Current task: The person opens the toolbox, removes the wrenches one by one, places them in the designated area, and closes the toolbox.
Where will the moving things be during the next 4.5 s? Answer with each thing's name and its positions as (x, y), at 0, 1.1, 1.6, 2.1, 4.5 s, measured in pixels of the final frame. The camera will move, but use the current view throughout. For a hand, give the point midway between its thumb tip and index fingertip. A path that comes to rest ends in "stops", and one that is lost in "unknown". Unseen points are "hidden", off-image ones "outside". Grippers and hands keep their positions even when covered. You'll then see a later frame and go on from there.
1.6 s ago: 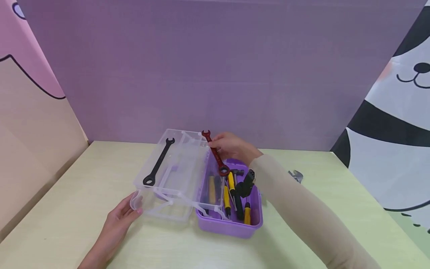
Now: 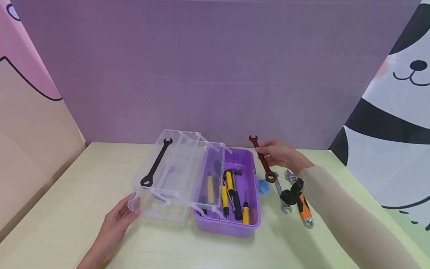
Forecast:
red combination wrench: (263, 159) (287, 172) (296, 176) (303, 181) (315, 194)
right hand: (262, 151) (284, 162) (293, 167) (301, 171) (316, 187)

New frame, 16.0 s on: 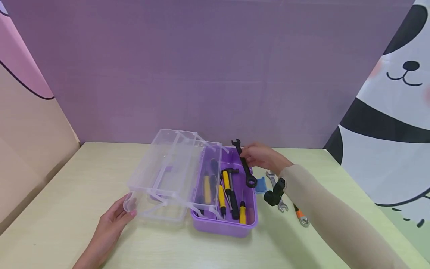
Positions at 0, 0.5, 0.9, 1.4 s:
black combination wrench: (244, 163) (263, 167) (279, 171) (299, 176)
right hand: (246, 154) (265, 157) (279, 160) (299, 164)

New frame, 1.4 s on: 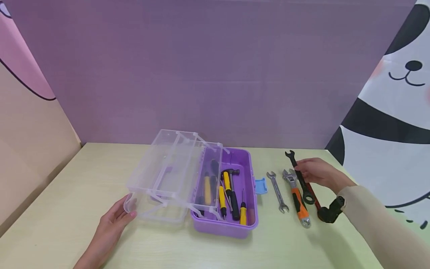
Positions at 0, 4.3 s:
black combination wrench: (300, 176) (327, 201)
right hand: (300, 165) (324, 178)

